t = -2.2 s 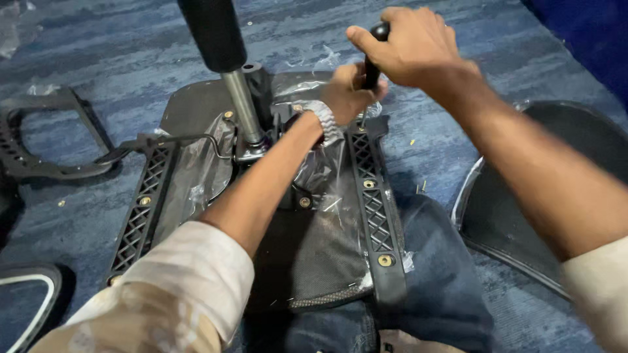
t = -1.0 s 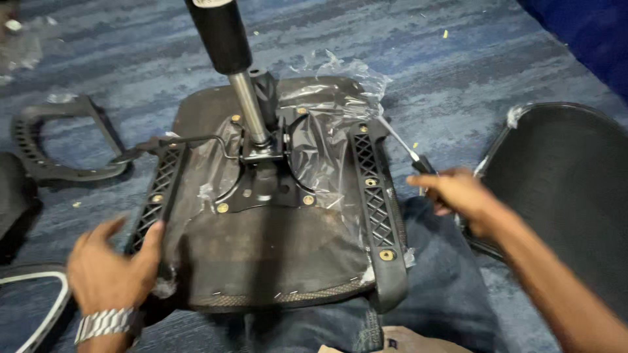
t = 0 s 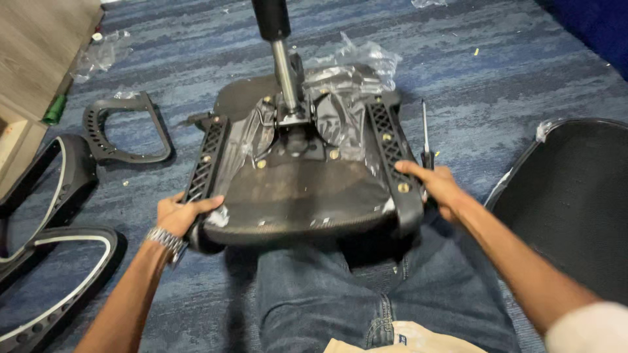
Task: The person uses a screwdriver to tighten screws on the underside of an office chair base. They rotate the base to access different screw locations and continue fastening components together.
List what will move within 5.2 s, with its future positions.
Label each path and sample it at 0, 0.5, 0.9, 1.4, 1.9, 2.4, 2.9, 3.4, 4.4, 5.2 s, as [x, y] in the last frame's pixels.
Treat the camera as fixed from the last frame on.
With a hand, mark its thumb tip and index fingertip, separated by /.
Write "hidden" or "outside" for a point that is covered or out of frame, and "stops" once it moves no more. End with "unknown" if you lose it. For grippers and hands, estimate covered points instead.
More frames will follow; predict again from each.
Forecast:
black-handled screwdriver: [428, 157] [416, 127] [414, 129] [415, 138] [418, 152] [422, 199] [430, 223] [440, 186] [467, 186] [296, 201]
black office chair seat with armrests and gas lift: [296, 143] [279, 141] [286, 137] [291, 138] [296, 138] [297, 141] [299, 145] [284, 144] [309, 136] [276, 150]
left hand: [218, 200]/[206, 199] [216, 178]/[195, 186] [219, 182]/[204, 188] [226, 194]/[214, 194] [244, 195]/[233, 194] [253, 185]/[227, 198] [252, 187]/[233, 203] [233, 190]/[226, 220] [256, 229]/[256, 227] [250, 220]/[250, 213]
right hand: [401, 168]/[404, 178] [389, 132]/[395, 142] [388, 133]/[399, 147] [389, 142]/[397, 157] [397, 150]/[406, 173] [404, 158]/[414, 189] [415, 178]/[413, 206] [414, 150]/[419, 176] [455, 156]/[450, 178] [278, 220]/[289, 224]

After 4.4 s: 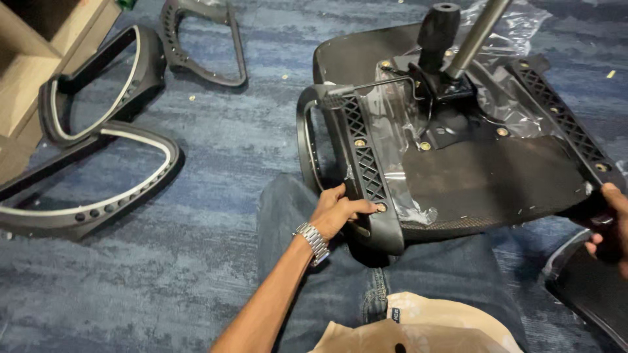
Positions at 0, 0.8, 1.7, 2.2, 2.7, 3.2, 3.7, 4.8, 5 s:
black-handled screwdriver: [603, 230] [451, 194] [381, 186] [482, 159] [477, 161] [465, 158] [460, 173] [449, 170] [446, 172]
left hand: [373, 206]/[365, 202] [366, 194]/[357, 183] [358, 194]/[346, 185] [305, 179]/[300, 176] [390, 264]/[346, 204] [379, 255]/[350, 203] [374, 253]/[347, 201] stops
right hand: [605, 193]/[578, 213] [423, 209]/[426, 216] [384, 206]/[396, 195] [495, 176]/[500, 155] [492, 147]/[526, 110] [482, 142]/[525, 102] [470, 163]/[503, 119] [455, 159]/[487, 111] [447, 169]/[475, 109]

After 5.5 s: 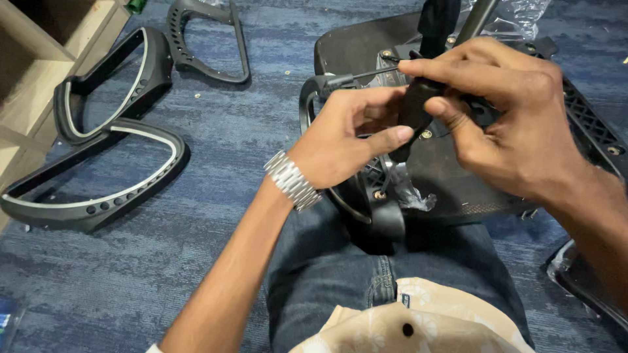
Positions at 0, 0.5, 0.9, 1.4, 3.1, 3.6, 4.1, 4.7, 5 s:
black-handled screwdriver: [409, 127] [408, 126] [415, 132] [432, 136] hidden [381, 138] [397, 144] [420, 146] [432, 145]
brass armrest screw: [379, 195] [378, 189] [383, 186] [382, 188] hidden [365, 187] [380, 189] [389, 193] [388, 192]
left hand: [408, 136]/[416, 101] [420, 148]/[409, 117] [416, 156]/[417, 121] [316, 182]/[308, 164] [295, 237]/[260, 197] [294, 233]/[259, 195] [303, 232]/[275, 195] [312, 230]/[286, 192] [313, 230]/[286, 193]
right hand: [438, 104]/[408, 66] [414, 100]/[409, 76] [437, 112]/[430, 84] [475, 100]/[475, 69] unknown

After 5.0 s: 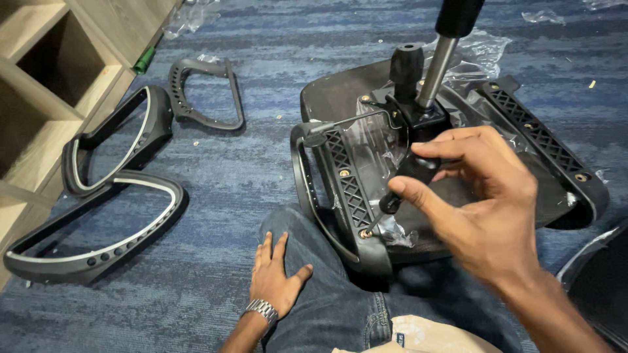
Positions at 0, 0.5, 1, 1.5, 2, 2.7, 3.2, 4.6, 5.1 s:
black-handled screwdriver: [400, 188] [396, 187] [398, 190] [394, 192] [392, 189] [390, 197] [391, 197] [393, 190] [390, 190]
right hand: [400, 184]/[414, 150] [416, 174]/[413, 140] [411, 165]/[417, 139] [401, 166]/[410, 138] [398, 163]/[405, 136] [392, 167]/[401, 142] [398, 171]/[406, 143] [400, 160]/[407, 137] [402, 167]/[404, 136]

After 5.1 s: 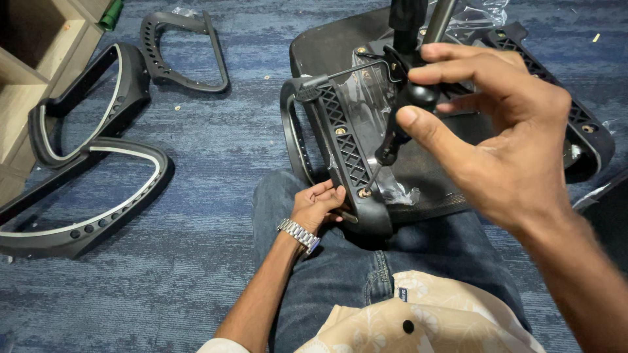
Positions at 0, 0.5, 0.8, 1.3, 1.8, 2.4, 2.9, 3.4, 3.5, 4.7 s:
right hand: [409, 113]/[415, 74] [424, 116]/[419, 81] [408, 116]/[423, 82] [416, 120]/[419, 80] [432, 116]/[428, 76] [429, 115]/[431, 80] [416, 119]/[423, 88] [425, 115]/[430, 81] [416, 118]/[430, 87] [438, 108]/[434, 74]

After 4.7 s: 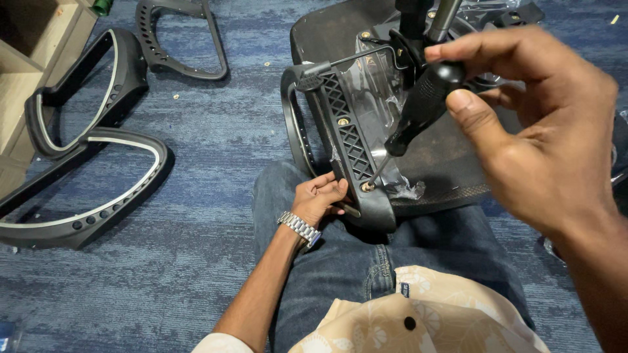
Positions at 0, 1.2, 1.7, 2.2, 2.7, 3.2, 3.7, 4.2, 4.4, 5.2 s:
black-handled screwdriver: [407, 128] [409, 130] [409, 132] [409, 129] [408, 127] [412, 129] [409, 130] [423, 125] [435, 122] [441, 114]
left hand: [346, 182]/[346, 172] [345, 183]/[345, 174] [345, 182]/[344, 173] [346, 182]/[344, 172] [346, 182]/[346, 173] [346, 182]/[344, 172] [345, 184]/[343, 174] [365, 195]/[361, 170] [370, 195]/[371, 178] [378, 184]/[360, 177]
right hand: [446, 93]/[442, 54] [440, 96]/[451, 62] [429, 97]/[446, 63] [442, 91]/[442, 54] [440, 93]/[440, 55] [430, 95]/[443, 60] [432, 101]/[439, 61] [468, 90]/[463, 55] [486, 84]/[493, 44] [481, 86]/[484, 45]

